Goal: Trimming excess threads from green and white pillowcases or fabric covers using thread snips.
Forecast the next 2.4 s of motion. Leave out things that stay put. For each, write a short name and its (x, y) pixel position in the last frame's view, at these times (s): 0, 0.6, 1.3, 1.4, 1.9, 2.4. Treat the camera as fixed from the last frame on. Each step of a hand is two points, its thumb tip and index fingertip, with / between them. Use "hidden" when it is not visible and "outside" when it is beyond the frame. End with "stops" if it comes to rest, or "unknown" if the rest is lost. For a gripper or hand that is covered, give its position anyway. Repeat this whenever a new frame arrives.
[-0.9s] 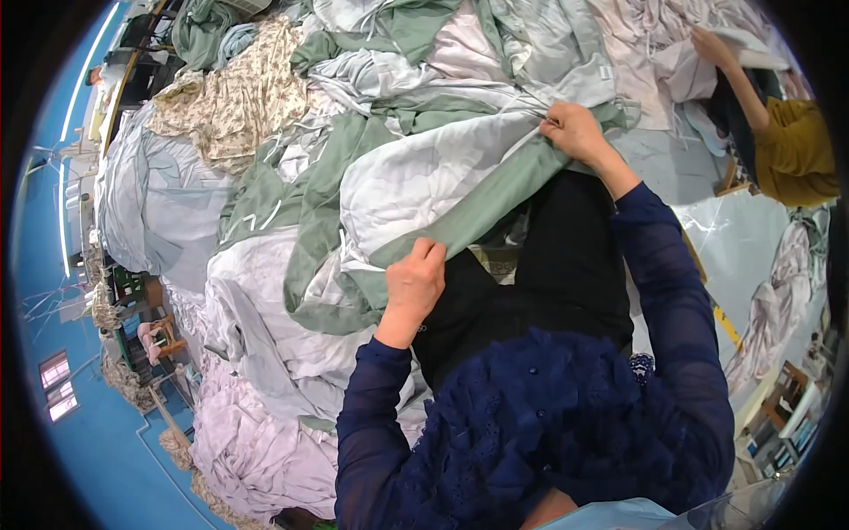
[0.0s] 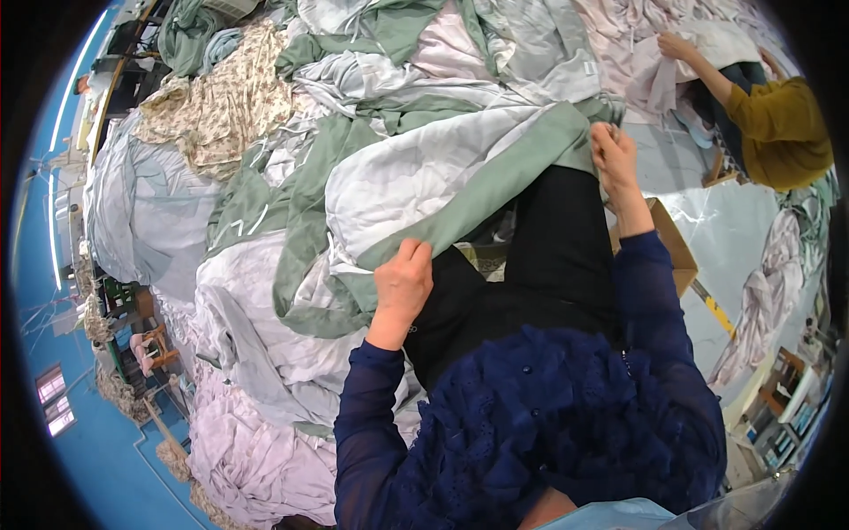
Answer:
green and white fabric cover: (440, 199) (438, 196) (432, 197) (430, 196) (452, 161) (417, 207)
small thread snips: (534, 121) (536, 125) (576, 119) (558, 120) hidden hidden
left hand: (426, 255)/(429, 252) (430, 255)/(434, 245) (431, 250)/(430, 250) (430, 249)/(431, 248) (386, 247)/(389, 236) (475, 253)/(478, 222)
right hand: (594, 129)/(593, 135) (538, 129)/(542, 124) (574, 122)/(574, 113) (559, 123)/(558, 114) (670, 238)/(674, 243) (585, 228)/(585, 195)

